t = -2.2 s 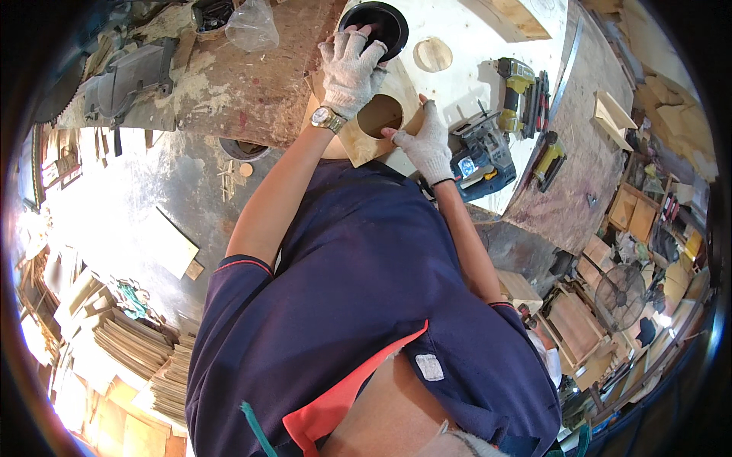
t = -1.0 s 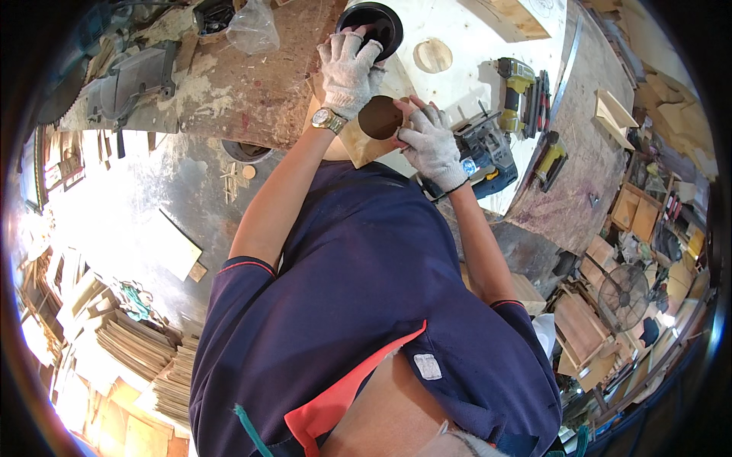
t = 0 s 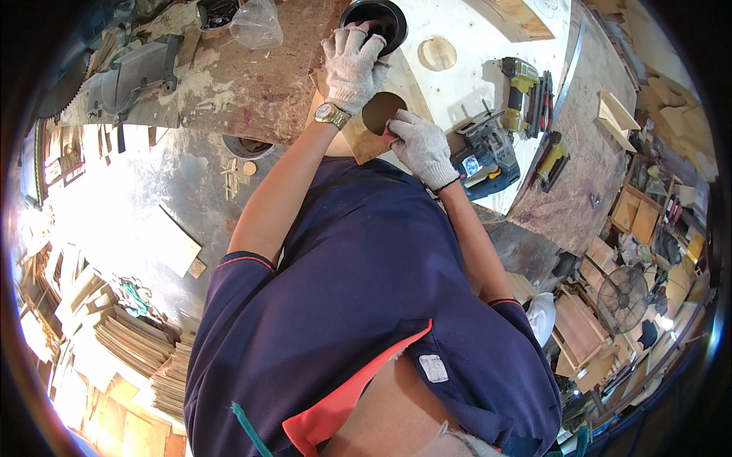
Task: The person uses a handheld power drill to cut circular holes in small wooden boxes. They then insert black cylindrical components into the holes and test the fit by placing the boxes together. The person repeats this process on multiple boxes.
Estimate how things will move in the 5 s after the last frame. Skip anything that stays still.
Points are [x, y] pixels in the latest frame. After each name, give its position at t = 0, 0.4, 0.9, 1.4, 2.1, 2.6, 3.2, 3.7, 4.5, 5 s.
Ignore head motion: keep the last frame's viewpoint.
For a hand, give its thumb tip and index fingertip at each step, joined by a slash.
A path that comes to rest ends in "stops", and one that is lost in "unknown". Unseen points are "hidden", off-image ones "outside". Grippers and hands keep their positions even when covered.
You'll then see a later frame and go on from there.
black flanged plastic cylinder: [374, 26] [373, 26] [372, 27] [369, 27] [368, 25] [314, 53] [288, 73] [280, 78] [290, 77] [292, 77]
left hand: [383, 60]/[381, 41] [385, 58]/[380, 40] [383, 58]/[379, 41] [382, 58]/[378, 42] [380, 53]/[370, 42] [318, 63]/[305, 55] [288, 80]/[277, 73] [279, 84]/[269, 78] [290, 85]/[280, 78] [293, 84]/[282, 77]
right hand: [388, 136]/[390, 131] [435, 119]/[441, 114] [399, 140]/[407, 138] [406, 147]/[409, 138] [405, 132]/[406, 127] [404, 118]/[408, 103] [366, 105]/[359, 94] [366, 90]/[357, 81] [368, 107]/[365, 96] [363, 100]/[360, 94]

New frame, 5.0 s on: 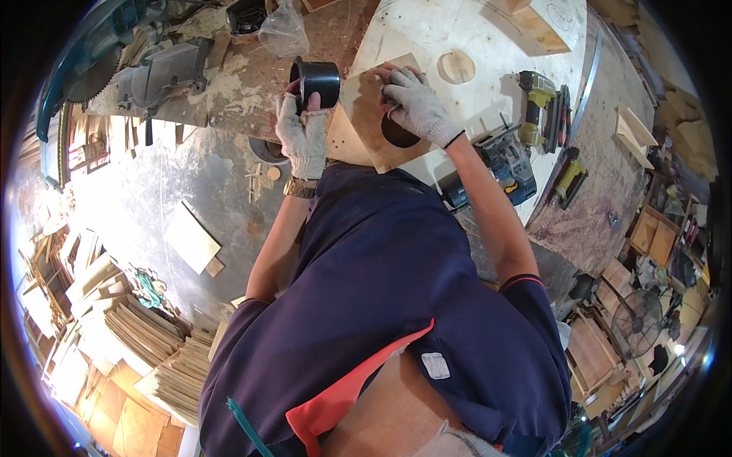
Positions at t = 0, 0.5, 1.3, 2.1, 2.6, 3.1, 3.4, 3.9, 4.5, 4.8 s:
black flanged plastic cylinder: [316, 85] [317, 85] [317, 87] [317, 87] [315, 86] [327, 85] [316, 87] [319, 83] [337, 85] [334, 84]
left hand: [316, 91]/[307, 84] [316, 92]/[307, 85] [316, 94]/[306, 88] [315, 94]/[307, 86] [314, 96]/[305, 89] [328, 95]/[319, 88] [314, 95]/[305, 88] [317, 92]/[308, 83] [336, 93]/[322, 80] [334, 93]/[323, 82]
right hand: [384, 110]/[382, 104] [388, 122]/[385, 114] [385, 103]/[385, 94] [390, 101]/[388, 91] [424, 71]/[425, 74] [420, 126]/[431, 128] [455, 127]/[460, 135] [422, 130]/[430, 132] [457, 128]/[461, 129] [426, 141]/[438, 136]

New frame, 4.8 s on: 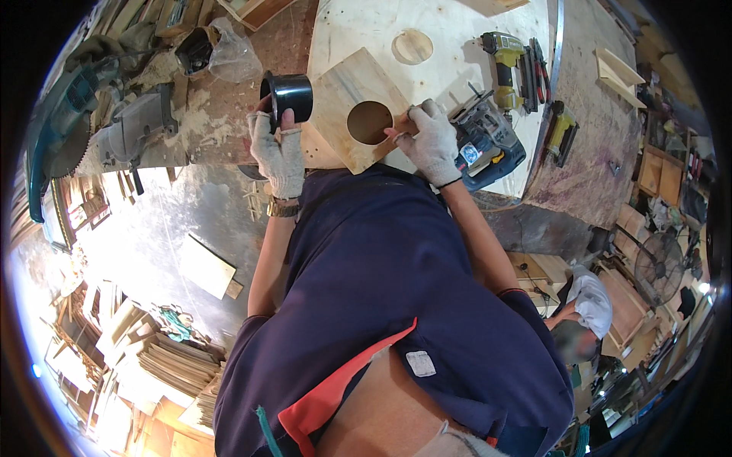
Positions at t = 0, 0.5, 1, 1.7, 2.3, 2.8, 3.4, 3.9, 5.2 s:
black flanged plastic cylinder: [288, 99] [326, 102] [367, 125] [366, 123] [356, 117] [359, 120] [371, 126] [371, 140] [330, 139]
small wooden box with a round hole: [360, 111] [360, 111] [353, 105] [345, 108] [334, 107] [334, 108] [345, 110] [361, 122] [379, 119]
left hand: [289, 108]/[278, 100] [331, 128]/[319, 123] [352, 155]/[361, 143] [370, 118]/[371, 79] [356, 121]/[364, 78] [366, 123]/[364, 79] [375, 107]/[377, 68] [406, 110]/[418, 74] [339, 104]/[354, 102]
right hand: [398, 130]/[408, 123] [424, 108]/[429, 114] [411, 111]/[415, 112] [384, 119]/[401, 110] [373, 123]/[392, 107] [373, 126]/[391, 112] [381, 114]/[395, 112] [392, 130]/[403, 118] [401, 113]/[392, 98]

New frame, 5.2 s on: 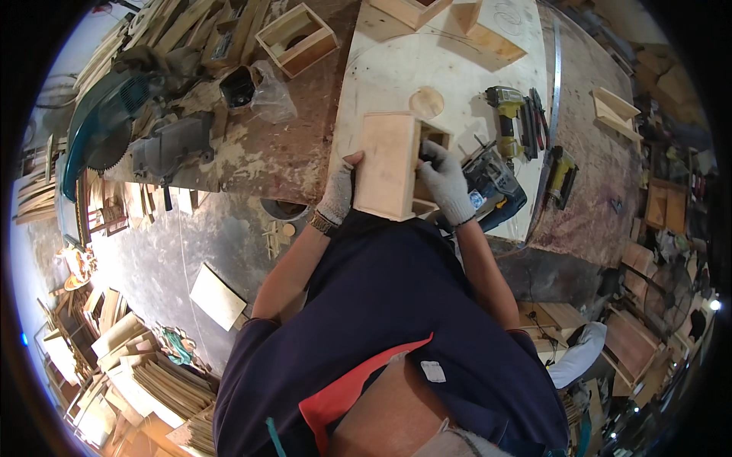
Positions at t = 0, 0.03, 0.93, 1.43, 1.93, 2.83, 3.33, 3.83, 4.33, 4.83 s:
black flanged plastic cylinder: [353, 181] [352, 182] [388, 178] hidden hidden hidden hidden [375, 170] stops
small wooden box with a round hole: [397, 166] [396, 169] [376, 180] [386, 177] [388, 173] [392, 171] [380, 172] [367, 170] stops
left hand: [364, 150]/[376, 149] [360, 153]/[372, 153] [335, 164]/[351, 162] [351, 153]/[377, 158] [355, 151]/[381, 153] [353, 162]/[365, 157] [337, 159]/[355, 156] [324, 156]/[346, 155] [322, 152]/[343, 152] [319, 154]/[336, 153]
right hand: [416, 160]/[408, 147] [411, 164]/[404, 150] [408, 146]/[414, 163] [405, 147]/[410, 159] [407, 148]/[415, 164] [408, 147]/[416, 162] [414, 139]/[417, 158] [405, 139]/[413, 155] [405, 134]/[417, 150] [411, 134]/[423, 152]

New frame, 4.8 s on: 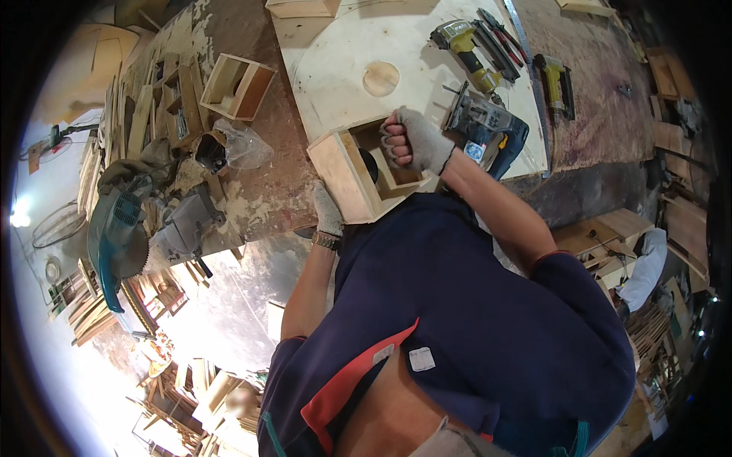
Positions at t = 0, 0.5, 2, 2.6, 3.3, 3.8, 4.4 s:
black flanged plastic cylinder: [367, 167] hidden [349, 159] [358, 153] [355, 153] [375, 156] [364, 160]
small wooden box with a round hole: [363, 169] [372, 165] [389, 166] [396, 154] [394, 153] [404, 137] [395, 136]
left hand: [312, 176]/[329, 166] [322, 166]/[339, 155] [347, 154]/[362, 172] [367, 155]/[366, 167] [360, 152]/[359, 166] [400, 166]/[347, 123] [392, 166]/[345, 128]
right hand: [377, 120]/[397, 132] [377, 131]/[391, 139] [384, 173]/[386, 160] [400, 161]/[403, 156] [399, 156]/[400, 150] [453, 139]/[433, 129] [438, 140]/[431, 132]

